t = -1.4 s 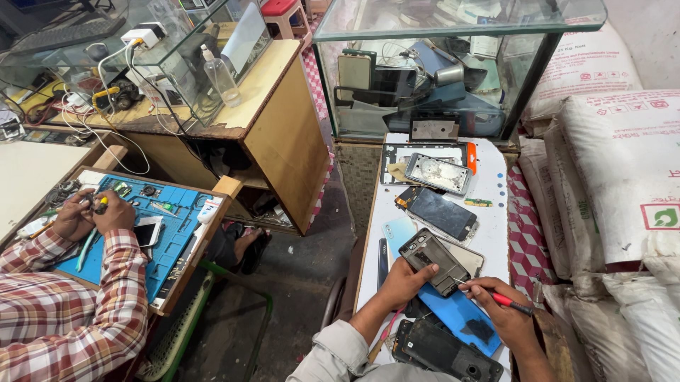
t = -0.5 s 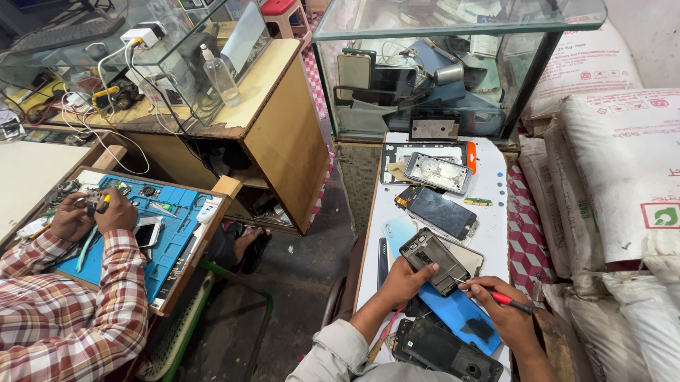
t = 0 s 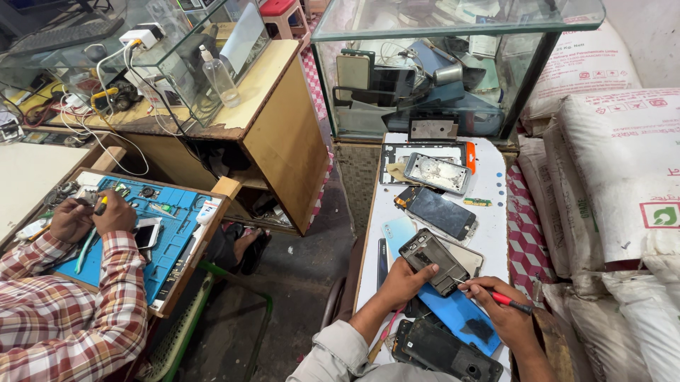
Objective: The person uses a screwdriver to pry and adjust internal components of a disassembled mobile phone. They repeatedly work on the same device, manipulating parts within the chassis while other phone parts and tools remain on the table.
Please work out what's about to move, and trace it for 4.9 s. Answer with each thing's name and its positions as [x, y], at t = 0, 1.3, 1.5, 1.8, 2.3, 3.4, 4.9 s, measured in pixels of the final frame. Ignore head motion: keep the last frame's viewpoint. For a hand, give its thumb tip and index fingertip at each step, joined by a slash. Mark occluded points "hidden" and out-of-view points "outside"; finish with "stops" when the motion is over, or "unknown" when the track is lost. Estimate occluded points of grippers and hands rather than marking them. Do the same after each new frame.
gray metal phone chassis: [435, 262] [431, 255] [441, 251] [436, 240] [435, 246] [447, 237] [447, 240]
red and black screwdriver: [497, 298] [501, 299] [499, 295] [490, 288] stops
left hand: [436, 267]/[438, 264] [440, 262]/[441, 255] [449, 260]/[450, 246] [446, 249]/[438, 231] [444, 253]/[431, 227] [442, 253]/[437, 223] [442, 254]/[434, 221]
right hand: [474, 286]/[467, 283] [480, 285]/[470, 281] [481, 283]/[471, 275] [472, 278]/[464, 267] stops

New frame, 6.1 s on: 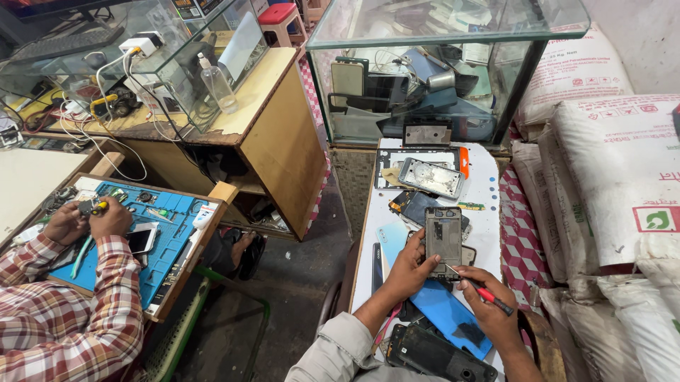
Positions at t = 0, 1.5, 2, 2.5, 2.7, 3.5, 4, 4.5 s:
gray metal phone chassis: [443, 243] [441, 243] [441, 241] [444, 242] [446, 245] [446, 250] [450, 252] [453, 255]
left hand: [438, 257]/[431, 226] [437, 260]/[427, 234] [436, 257]/[427, 228] [437, 258]/[430, 230] [439, 263]/[428, 235] [438, 265]/[430, 235] [439, 266]/[438, 244] [442, 268]/[442, 250]

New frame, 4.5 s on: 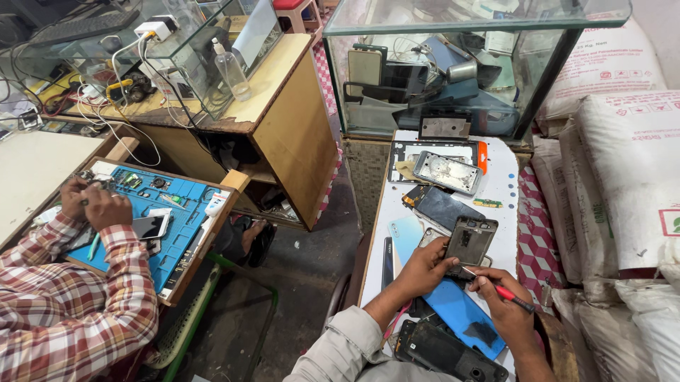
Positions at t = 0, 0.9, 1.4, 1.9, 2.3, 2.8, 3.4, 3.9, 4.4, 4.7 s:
gray metal phone chassis: [469, 247] [473, 252] [474, 248] [466, 245] [469, 250] [478, 259] [491, 256] [497, 263] [494, 267] [493, 267]
red and black screwdriver: [499, 291] [499, 290] [507, 289] [526, 288] [510, 288] [510, 289] [518, 290] [514, 294] [508, 297] [507, 298]
left hand: [456, 259]/[457, 242] [458, 262]/[462, 244] [459, 261]/[461, 243] [459, 262]/[455, 238] [460, 267]/[456, 235] [467, 282]/[465, 243] [467, 276]/[468, 244] [469, 278]/[468, 251] [464, 275]/[462, 252] [464, 275]/[462, 254]
right hand: [482, 279]/[475, 273] [480, 279]/[472, 276] [491, 277]/[484, 273] [514, 279]/[506, 261] [491, 276]/[486, 263] [482, 279]/[488, 278] [490, 280]/[497, 274] [482, 282]/[486, 273] [476, 288]/[475, 280] [475, 288]/[476, 279]

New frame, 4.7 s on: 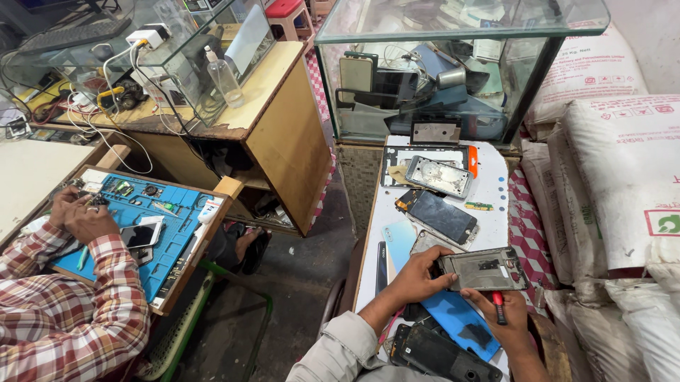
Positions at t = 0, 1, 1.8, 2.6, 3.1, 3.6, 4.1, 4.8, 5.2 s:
gray metal phone chassis: [482, 270] [480, 264] [483, 264] [482, 263] [482, 264] [481, 260] [482, 261] [469, 243] [462, 239]
red and black screwdriver: [497, 299] [494, 296] [494, 295] [495, 294] [494, 296] [499, 290] [499, 290] [502, 284] [488, 274]
left hand: [454, 277]/[452, 256] [447, 264]/[451, 259] [447, 261]/[453, 260] [448, 261]/[452, 259] [451, 267]/[451, 260] [454, 274]/[449, 265] [453, 273]/[451, 269] [446, 261]/[450, 254] [449, 265]/[454, 249]
right hand: [466, 290]/[467, 281] [468, 284]/[466, 281] [469, 282]/[465, 281] [470, 281]/[467, 282] [470, 283]/[468, 281] [474, 279]/[472, 278] [475, 279]/[474, 276] [477, 275]/[483, 259] [457, 268]/[475, 249]

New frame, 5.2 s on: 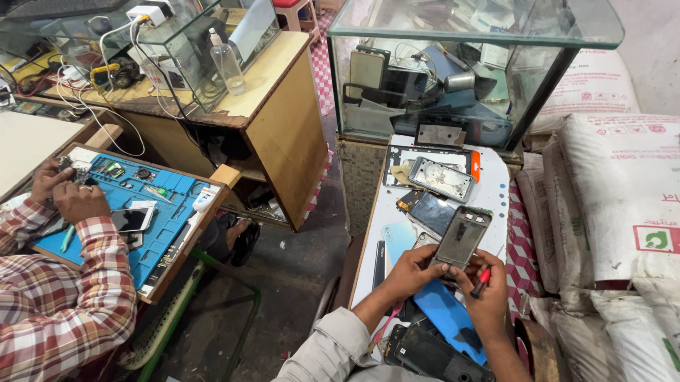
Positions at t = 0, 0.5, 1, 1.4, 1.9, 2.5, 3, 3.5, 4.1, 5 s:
gray metal phone chassis: [461, 242] [464, 249] [462, 247] [462, 246] [457, 241] [459, 244] [451, 253] [454, 265] [451, 261] [442, 263]
red and black screwdriver: [484, 278] [483, 276] [482, 276] [482, 276] [483, 275] [485, 277] [497, 279] [504, 282] [503, 282] [496, 283]
left hand: [446, 267]/[452, 251] [442, 263]/[450, 262] [442, 267]/[451, 261] [440, 265]/[449, 254] [441, 273]/[449, 249] [441, 270]/[447, 243] [428, 250]/[435, 251] [426, 250]/[434, 256] [420, 249]/[435, 234] [407, 241]/[443, 226]
right hand: [455, 270]/[473, 252] [455, 270]/[468, 256] [455, 270]/[467, 257] [455, 271]/[466, 256] [456, 270]/[468, 254] [462, 268]/[471, 258] [487, 266]/[484, 256] [486, 267]/[501, 254] [480, 266]/[493, 258] [471, 269]/[484, 267]

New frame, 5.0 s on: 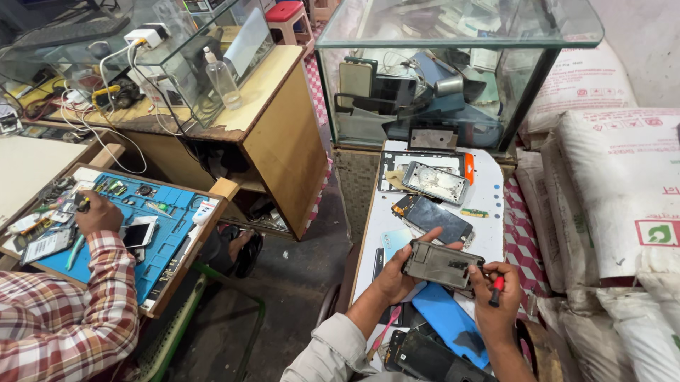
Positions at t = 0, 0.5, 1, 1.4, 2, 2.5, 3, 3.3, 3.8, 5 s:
gray metal phone chassis: [443, 265] [434, 258] [435, 268] [437, 276] [441, 281] [439, 273] stops
red and black screwdriver: [498, 284] [488, 287] [497, 280] [487, 284] [476, 283] [476, 281] [483, 282] stops
left hand: [407, 244]/[442, 228] [391, 230]/[434, 229] [405, 234]/[440, 240] [421, 238]/[442, 242] [430, 242]/[439, 243] [430, 241]/[446, 245] stops
right hand: [472, 271]/[486, 268] [466, 270]/[469, 274] [515, 275]/[476, 258] [475, 271]/[473, 259] [461, 277]/[458, 261] [459, 275]/[458, 262] [464, 271]/[465, 264] stops

